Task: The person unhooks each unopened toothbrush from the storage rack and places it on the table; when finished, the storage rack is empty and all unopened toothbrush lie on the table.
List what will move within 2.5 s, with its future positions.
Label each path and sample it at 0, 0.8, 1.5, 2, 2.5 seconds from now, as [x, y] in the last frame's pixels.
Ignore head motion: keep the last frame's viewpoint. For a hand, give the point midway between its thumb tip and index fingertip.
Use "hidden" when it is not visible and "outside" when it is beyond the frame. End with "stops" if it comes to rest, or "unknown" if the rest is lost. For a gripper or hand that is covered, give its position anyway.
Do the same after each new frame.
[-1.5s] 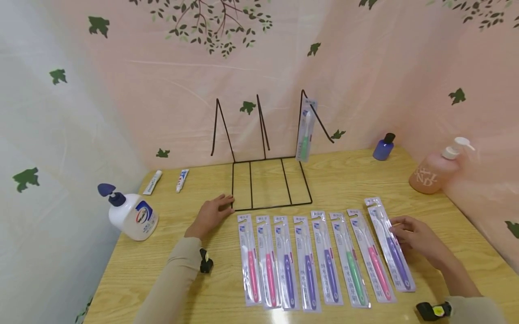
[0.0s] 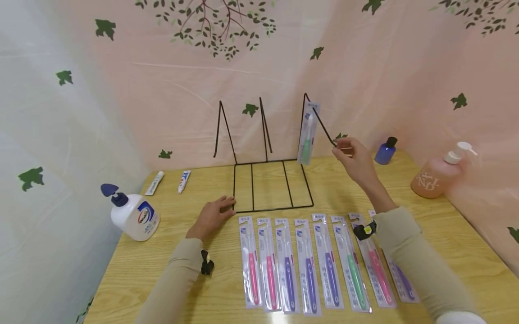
packaged green toothbrush: [308, 134] [315, 147] [344, 181] [391, 210] [413, 243]
right hand: [334, 145] [321, 135] [350, 167] [394, 193] [411, 221]

